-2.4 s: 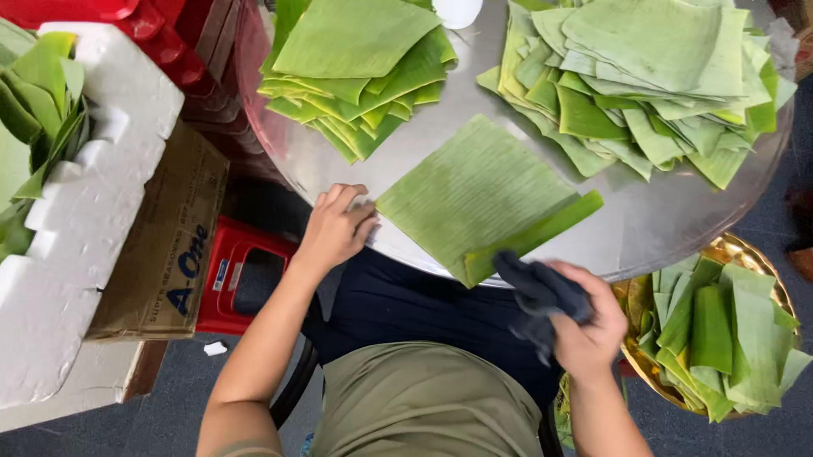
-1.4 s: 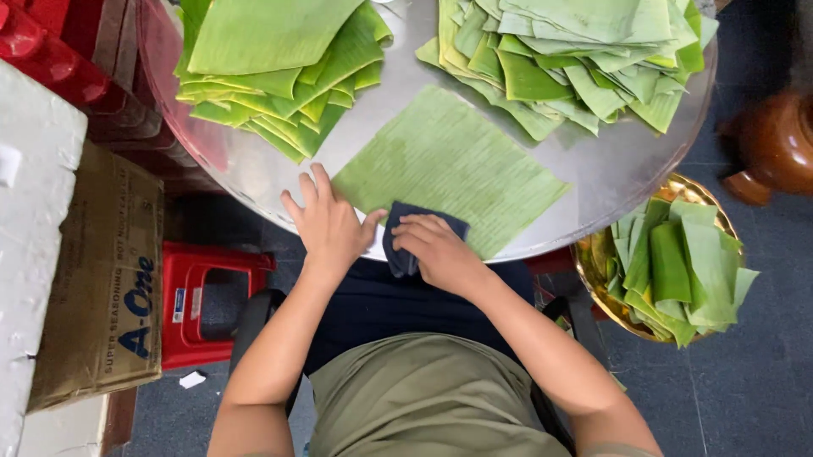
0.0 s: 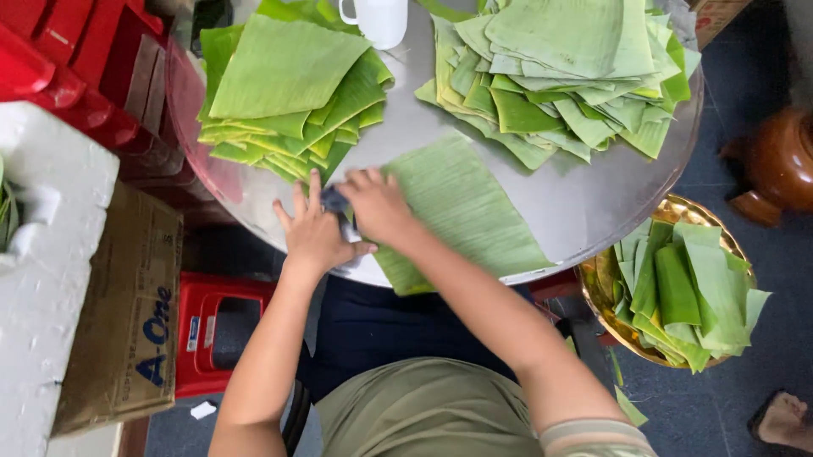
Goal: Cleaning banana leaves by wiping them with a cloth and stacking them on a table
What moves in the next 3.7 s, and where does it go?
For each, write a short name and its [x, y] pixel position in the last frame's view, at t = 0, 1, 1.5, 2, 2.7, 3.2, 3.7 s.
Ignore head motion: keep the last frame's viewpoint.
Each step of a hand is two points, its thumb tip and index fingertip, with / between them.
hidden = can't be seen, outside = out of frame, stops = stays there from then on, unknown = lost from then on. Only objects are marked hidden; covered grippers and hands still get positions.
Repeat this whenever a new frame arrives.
dark blue cloth: [338, 203] [454, 148] [478, 176] [421, 219] [401, 246] [389, 213] [386, 224]
large banana leaf piece: [455, 216] [427, 220] [429, 215] [433, 214] [434, 216] [413, 176] [415, 172]
left hand: [375, 252]/[330, 198] [387, 256]/[348, 200] [384, 261]/[344, 192] [381, 262]/[333, 200] [352, 182]/[348, 173] [355, 205]/[345, 178] [406, 272]/[371, 214]
right hand: [358, 203]/[338, 190] [469, 158]/[458, 140] [490, 195]/[480, 173] [437, 231]/[414, 210] [411, 259]/[391, 247] [405, 229]/[382, 210] [422, 227]/[407, 200]

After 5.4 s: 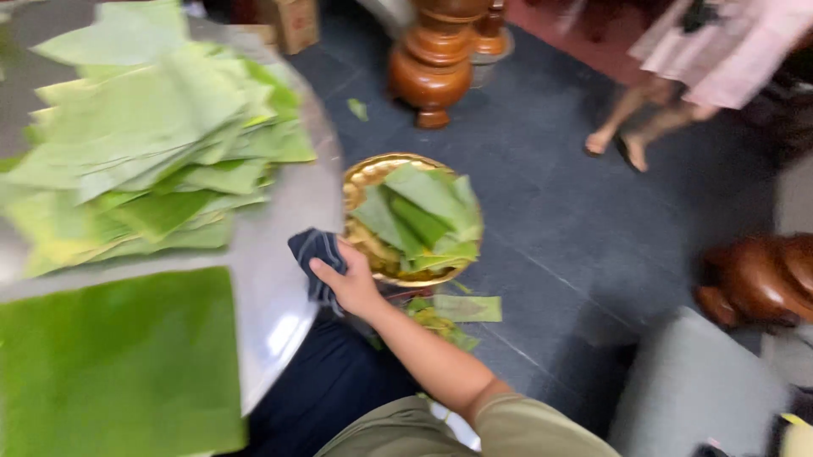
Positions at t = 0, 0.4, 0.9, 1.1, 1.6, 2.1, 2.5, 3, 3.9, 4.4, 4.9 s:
dark blue cloth: [316, 260] [96, 409] [32, 316] [57, 362] [126, 311] [199, 275] outside [286, 408] [293, 386] [288, 412] [306, 370]
large banana leaf piece: [121, 366] [193, 320] [189, 356] [180, 353] [172, 347] [166, 351] [163, 353] outside outside stops
square banana leaf piece: [133, 121] [133, 121] [133, 121] [133, 121] [133, 121] [133, 121] [133, 121] [133, 121] [143, 100] [125, 231] [104, 377]
left hand: [79, 362]/[68, 356] [56, 442]/[56, 439] outside outside outside outside outside outside [198, 139]/[201, 135] [92, 338]/[100, 349] [216, 420]/[195, 397]
right hand: [311, 260]/[314, 252] [103, 425]/[67, 441] [64, 306]/[8, 315] [77, 371]/[22, 387] [148, 319]/[100, 327] [219, 284]/[181, 273] [272, 434]/outside [296, 382]/[255, 403] [313, 368]/[266, 382] [305, 385]/[264, 408] [309, 352]/[286, 346]

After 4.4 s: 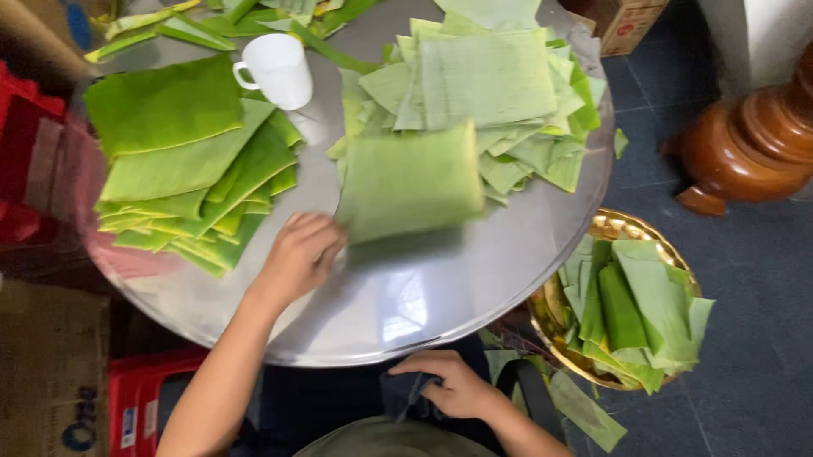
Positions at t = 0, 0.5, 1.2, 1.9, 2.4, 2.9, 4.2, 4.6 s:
dark blue cloth: [404, 391] [431, 362] [481, 320] [480, 323] [470, 329] [454, 338] [320, 255] [326, 262]
square banana leaf piece: [409, 180] [339, 257] [313, 265] [285, 287] [290, 281] [319, 294] [388, 249] [384, 251]
left hand: [339, 237]/[338, 248] [356, 345]/[357, 320] [308, 359]/[317, 329] [221, 363]/[236, 357] [236, 346]/[217, 336] [273, 372]/[271, 359] [299, 286]/[285, 283] [279, 289]/[290, 275]
right hand: [428, 380]/[392, 372] [445, 353]/[430, 329] [501, 308]/[497, 305] [497, 309]/[494, 299] [486, 314]/[485, 303] [477, 328]/[470, 321] [301, 282]/[286, 257] [320, 287]/[300, 273]

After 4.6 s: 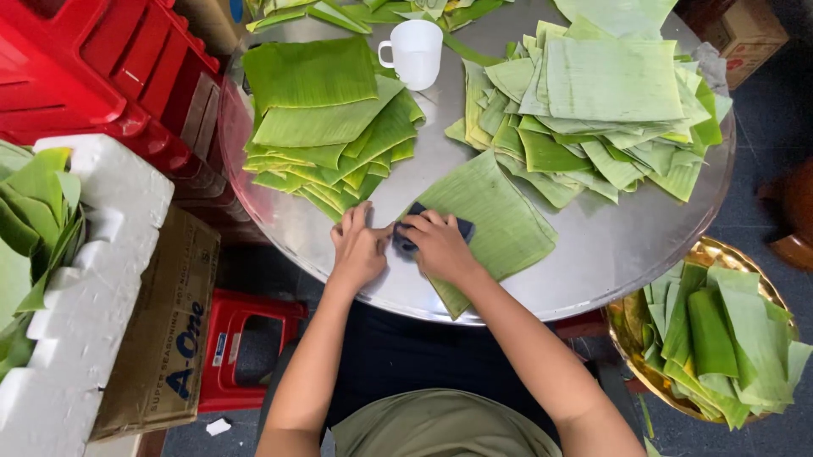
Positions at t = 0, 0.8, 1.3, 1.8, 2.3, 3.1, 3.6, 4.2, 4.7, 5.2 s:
dark blue cloth: [429, 230] [462, 283] [467, 201] [409, 232] [414, 256] [428, 288] [537, 250] [475, 313] [524, 305] [489, 312]
square banana leaf piece: [480, 231] [474, 238] [462, 260] [471, 254] [474, 253] [469, 251] [467, 250] [470, 246] stops
left hand: [386, 245]/[397, 235] [426, 273]/[395, 225] [413, 281]/[394, 229] [412, 282]/[391, 229] [406, 283]/[392, 228] [401, 281]/[392, 230] [443, 334]/[428, 274] stops
right hand: [420, 251]/[405, 235] [470, 279]/[455, 271] [474, 214]/[462, 188] [418, 247]/[405, 218] [411, 276]/[399, 245] [429, 317]/[421, 278] [548, 276]/[539, 242] [479, 338]/[455, 323] [521, 332]/[504, 309] [488, 341]/[469, 321]

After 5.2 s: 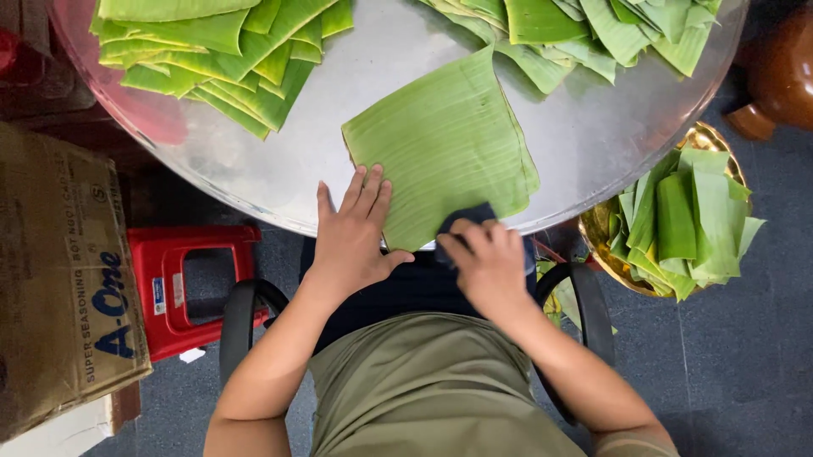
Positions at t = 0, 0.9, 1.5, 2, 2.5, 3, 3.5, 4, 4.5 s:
dark blue cloth: [465, 228] [491, 225] [438, 194] [446, 185] [429, 186] [499, 133] [515, 113] [516, 102] [516, 99]
left hand: [412, 260]/[388, 185] [411, 262]/[388, 185] [413, 262]/[388, 185] [411, 262]/[387, 185] [411, 261]/[386, 186] [418, 242]/[393, 177] [415, 241]/[402, 178] [413, 242]/[400, 178] [407, 242]/[396, 181]
right hand: [464, 260]/[442, 240] [480, 253]/[461, 232] [435, 221]/[413, 212] [448, 205]/[419, 200] [432, 205]/[410, 203] [494, 160]/[474, 140] [517, 122]/[490, 106] [513, 109]/[490, 92] [517, 109]/[506, 83]

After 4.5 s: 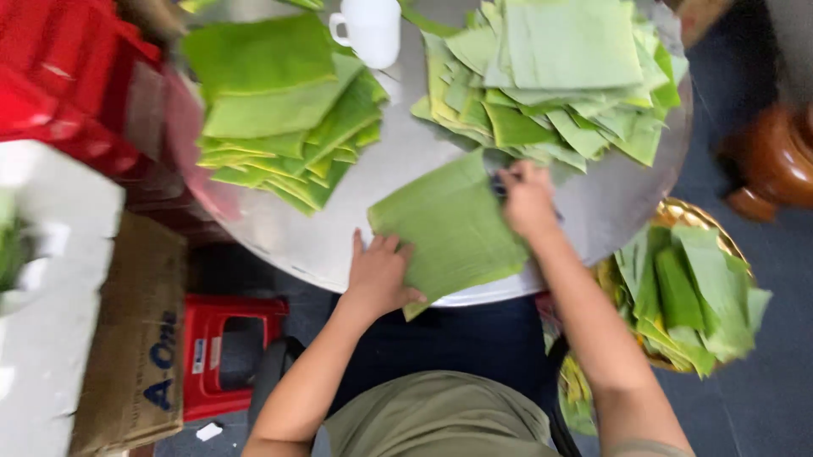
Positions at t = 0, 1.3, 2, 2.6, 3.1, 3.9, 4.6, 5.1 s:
dark blue cloth: [508, 185] [580, 283] [416, 273] [386, 205] [396, 236] [537, 231] [479, 293] [505, 278]
square banana leaf piece: [447, 228] [423, 136] [461, 225] [465, 229] [461, 231] stops
left hand: [419, 299]/[410, 249] [376, 126]/[369, 126] [415, 309]/[418, 305] [423, 308]/[421, 298] [420, 304]/[421, 300] [415, 296]/[421, 297] stops
right hand: [509, 193]/[499, 174] [584, 283]/[593, 257] [421, 291]/[402, 276] [396, 219]/[383, 199] [411, 255]/[396, 231] [545, 250]/[542, 222] [479, 320]/[463, 298] [497, 300]/[484, 287]

